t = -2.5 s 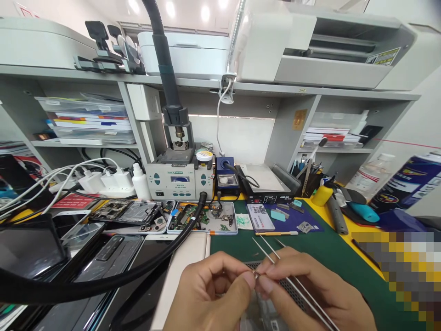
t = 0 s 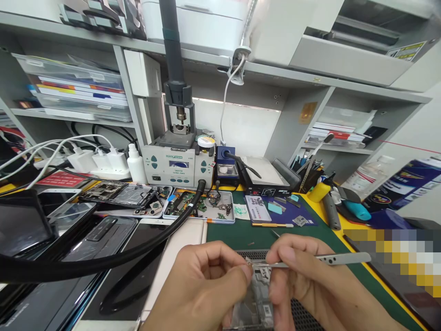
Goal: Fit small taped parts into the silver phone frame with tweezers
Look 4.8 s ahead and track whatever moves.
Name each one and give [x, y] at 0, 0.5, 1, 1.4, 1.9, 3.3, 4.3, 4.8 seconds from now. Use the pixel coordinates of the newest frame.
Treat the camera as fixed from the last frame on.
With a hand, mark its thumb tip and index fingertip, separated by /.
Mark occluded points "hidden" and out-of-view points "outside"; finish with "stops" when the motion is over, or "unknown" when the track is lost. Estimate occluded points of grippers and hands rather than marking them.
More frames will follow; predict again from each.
silver metal tweezers: [311, 262] [299, 253] [298, 253] [308, 262] [309, 261] [312, 264] [313, 261] [303, 254]

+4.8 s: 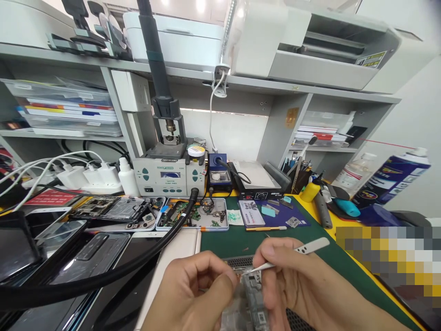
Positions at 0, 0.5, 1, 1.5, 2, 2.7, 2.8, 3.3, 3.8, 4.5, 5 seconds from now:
silver metal tweezers: [287, 257] [291, 248] [273, 241] [268, 241] [268, 244] [275, 250] [275, 249] [276, 253] [276, 252] [285, 246] [303, 263]
small copper-colored taped flex part: hidden hidden [221, 249] [226, 257] [229, 256] [232, 254] [232, 254] [234, 256] [237, 258] [230, 251] [233, 266]
right hand: [260, 245]/[256, 266] [264, 243]/[261, 263] [249, 246]/[251, 263] [245, 247]/[246, 259] [246, 254]/[246, 263] [247, 262]/[252, 273] [247, 262]/[251, 275] [243, 261]/[248, 276] [246, 260]/[247, 273] [260, 258]/[258, 260] [256, 251]/[250, 249]

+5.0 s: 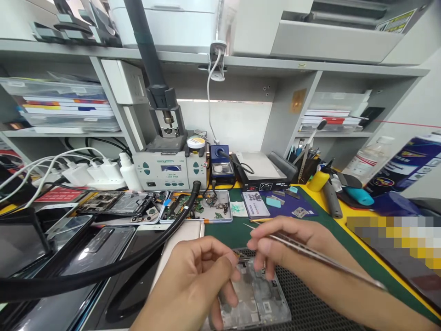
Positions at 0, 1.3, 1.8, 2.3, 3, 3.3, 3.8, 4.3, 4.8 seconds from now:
silver metal tweezers: [310, 255] [314, 263] [310, 265] [301, 259] [300, 262] [290, 262] [289, 256] [326, 251] [311, 289]
small copper-colored taped flex part: [236, 258] [234, 258] [233, 259] [246, 265] [243, 260] [241, 261] [242, 265] [237, 262] [235, 267]
left hand: [244, 251]/[240, 272] [240, 254]/[236, 270] [235, 259]/[232, 270] [251, 267]/[245, 280] [245, 252]/[243, 273] [244, 251]/[242, 270] [245, 254]/[241, 273] [239, 254]/[237, 271] [236, 263]/[233, 278]
right hand: [259, 242]/[252, 241] [256, 241]/[249, 240] [255, 246]/[249, 245] [246, 257]/[250, 256] [248, 257]/[244, 253] [242, 256]/[241, 269] [248, 247]/[245, 266] [269, 251]/[260, 238] [266, 291]/[252, 290]

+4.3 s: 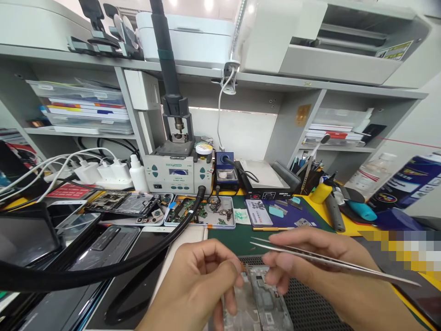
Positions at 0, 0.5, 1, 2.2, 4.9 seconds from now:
silver metal tweezers: [331, 262] [317, 297] [320, 305] [318, 309] hidden
left hand: [246, 260]/[243, 277] [243, 269]/[239, 284] [246, 270]/[239, 284] [241, 269]/[241, 284] [246, 258]/[243, 280]
right hand: [275, 259]/[266, 246] [272, 298]/[260, 295] [274, 302]/[260, 302] [280, 301]/[262, 301] unknown

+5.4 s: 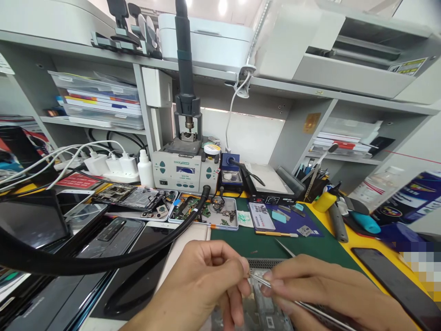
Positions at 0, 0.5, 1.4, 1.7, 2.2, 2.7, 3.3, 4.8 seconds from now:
silver metal tweezers: hidden hidden [321, 271] [325, 276] [310, 265] [314, 264] [336, 290] [294, 244]
small copper-colored taped flex part: [249, 272] [250, 272] [252, 267] [250, 267] [250, 268] [250, 267] [252, 272] [235, 251]
left hand: [255, 259]/[250, 281] [258, 261]/[252, 282] [266, 270]/[252, 279] [265, 270]/[248, 278] [265, 274]/[248, 278] [261, 272]/[247, 278] [256, 274]/[246, 279] [241, 251]/[234, 260]

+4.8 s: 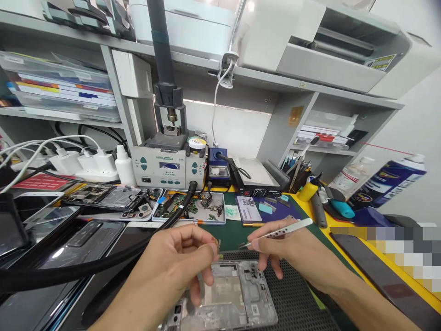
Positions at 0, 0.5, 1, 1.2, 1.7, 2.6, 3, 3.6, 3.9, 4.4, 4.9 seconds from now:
silver metal tweezers: [277, 234] [272, 227] [272, 228] [272, 228] [272, 228] [296, 225] [279, 251] [277, 241] [277, 242] [278, 244] [281, 244]
small copper-colored taped flex part: [218, 246] [218, 245] [219, 246] [220, 247] [220, 247] [228, 260] [236, 268] [240, 270] [241, 274] [239, 279] [242, 278]
left hand: [224, 245]/[217, 255] [226, 246]/[218, 257] [225, 249]/[219, 259] [229, 250]/[220, 260] [228, 249]/[219, 258] [239, 264]/[229, 270] [245, 280]/[235, 280] [244, 275]/[238, 284] [245, 268]/[238, 283] [242, 267]/[239, 287] [240, 267]/[238, 283]
right hand: [250, 242]/[248, 247] [250, 235]/[247, 239] [251, 237]/[248, 238] [251, 238]/[249, 237] [255, 238]/[252, 237] [266, 215]/[269, 247] [238, 268]/[247, 276] [241, 267]/[256, 274] [240, 272]/[255, 282] [240, 276]/[252, 283] [244, 283]/[254, 280]

